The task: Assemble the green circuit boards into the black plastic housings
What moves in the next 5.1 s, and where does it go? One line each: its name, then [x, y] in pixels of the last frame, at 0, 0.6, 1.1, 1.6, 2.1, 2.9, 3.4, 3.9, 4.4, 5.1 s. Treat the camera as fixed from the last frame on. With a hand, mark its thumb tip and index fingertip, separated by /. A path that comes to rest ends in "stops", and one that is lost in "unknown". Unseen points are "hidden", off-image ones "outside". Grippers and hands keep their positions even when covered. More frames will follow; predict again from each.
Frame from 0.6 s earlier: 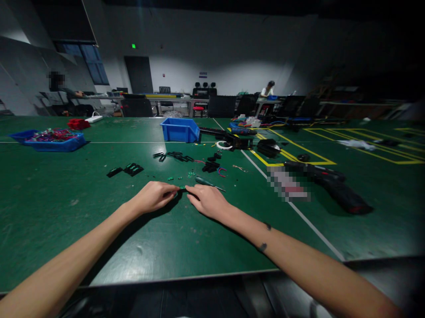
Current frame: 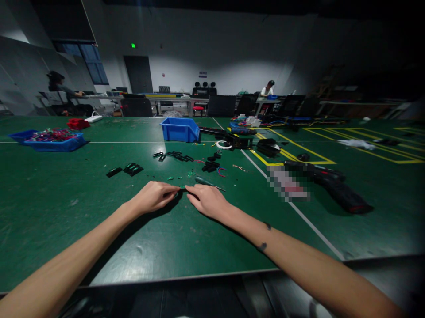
right hand: [190, 196]/[185, 188] [190, 196]/[185, 188] [190, 196]/[185, 188] [189, 196]/[185, 188] [189, 196]/[185, 188] [189, 196]/[185, 188] [189, 196]/[185, 189] [188, 195]/[184, 191] [188, 194]/[183, 193] [191, 185]/[186, 183]

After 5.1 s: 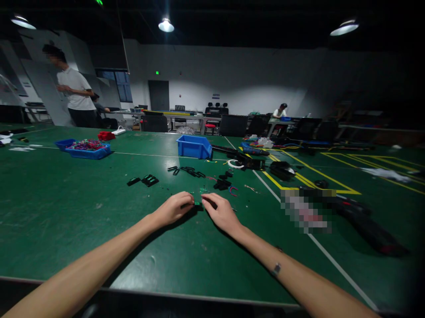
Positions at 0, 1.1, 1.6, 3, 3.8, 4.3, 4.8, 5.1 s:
left hand: [194, 206]/[195, 208] [195, 197]/[194, 207] [195, 198]/[193, 209] [197, 200]/[193, 211] [197, 201]/[194, 209] [196, 200]/[196, 205] [197, 203]/[195, 211] [197, 207]/[194, 215]
right hand: [204, 201]/[199, 199] [203, 200]/[196, 199] [202, 201]/[195, 199] [204, 202]/[194, 201] [205, 203]/[195, 199] [202, 206]/[195, 198] [199, 214]/[199, 206] [199, 219]/[197, 216]

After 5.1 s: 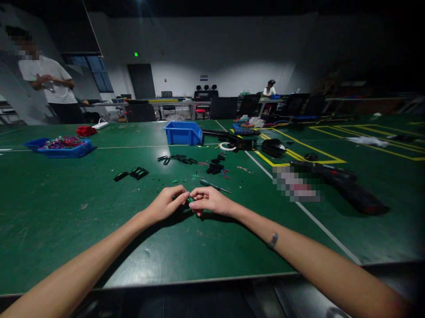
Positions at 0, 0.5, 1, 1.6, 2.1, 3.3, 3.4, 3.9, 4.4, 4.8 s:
left hand: [189, 195]/[186, 203] [189, 196]/[186, 202] [189, 197]/[183, 204] [188, 197]/[183, 204] [187, 191]/[180, 202] [193, 205]/[182, 211] [193, 205]/[182, 212] [194, 207]/[188, 214] [193, 208]/[184, 213] [190, 192]/[187, 195]
right hand: [191, 206]/[190, 203] [191, 207]/[189, 210] [190, 206]/[188, 210] [188, 206]/[186, 210] [189, 200]/[188, 206] [190, 200]/[185, 189] [190, 201]/[184, 189] [190, 204]/[182, 191] [190, 203]/[182, 190] [190, 208]/[183, 183]

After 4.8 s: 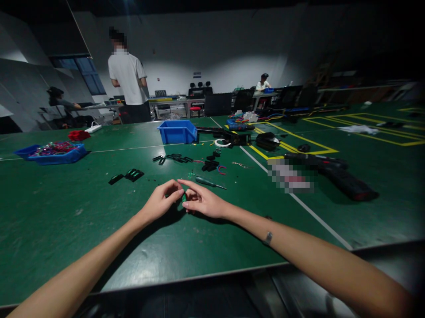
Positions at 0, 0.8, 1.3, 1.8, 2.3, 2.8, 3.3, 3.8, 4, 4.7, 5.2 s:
black plastic housing with green circuit board: [183, 199] [184, 200] [183, 201] [183, 201] [182, 200] [181, 186] [184, 185] stops
left hand: [184, 191]/[182, 194] [184, 197]/[186, 194] [183, 199]/[187, 194] [183, 198]/[186, 197] [182, 197]/[187, 196] [179, 183]/[181, 181] [181, 183]/[184, 181] [182, 185]/[185, 184] [183, 185]/[184, 186] stops
right hand: [184, 206]/[177, 182] [185, 210]/[176, 191] [184, 209]/[181, 206] [184, 208]/[180, 208] [181, 205]/[180, 207] [187, 186]/[180, 185] [188, 180]/[182, 181] [189, 181]/[182, 183] stops

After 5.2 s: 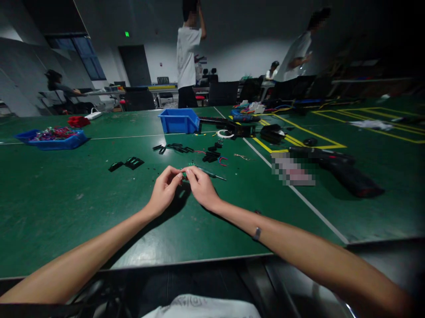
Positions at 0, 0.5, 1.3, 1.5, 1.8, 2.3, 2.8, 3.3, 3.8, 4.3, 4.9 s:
black plastic housing with green circuit board: [184, 176] [183, 178] [181, 185] [181, 184] [181, 185] [180, 187] [183, 179] [184, 180] [184, 178] stops
left hand: [183, 176]/[183, 178] [181, 177]/[180, 179] [179, 186]/[181, 186] [178, 184]/[181, 184] [179, 184]/[182, 183] [179, 185]/[182, 186] [182, 176]/[182, 180] [182, 177]/[183, 183] [182, 178]/[184, 180] [184, 182]/[178, 186] [179, 176]/[179, 173]
right hand: [187, 171]/[180, 175] [185, 173]/[180, 176] [180, 190]/[180, 195] [180, 189]/[179, 193] [182, 190]/[181, 194] [182, 187]/[180, 196] [186, 173]/[183, 179] [186, 174]/[186, 182] [185, 173]/[184, 178] [184, 175]/[183, 172] [181, 184]/[179, 171]

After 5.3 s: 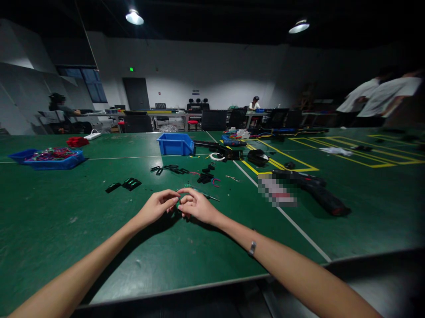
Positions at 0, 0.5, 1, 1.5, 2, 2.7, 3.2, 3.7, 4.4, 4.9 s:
right hand: [179, 208]/[178, 195] [179, 204]/[177, 195] [180, 201]/[177, 196] [180, 203]/[175, 203] [181, 205]/[175, 203] [181, 203]/[177, 202] [181, 204]/[176, 201] [182, 206]/[175, 204] [180, 201]/[177, 200] [181, 200]/[178, 195]

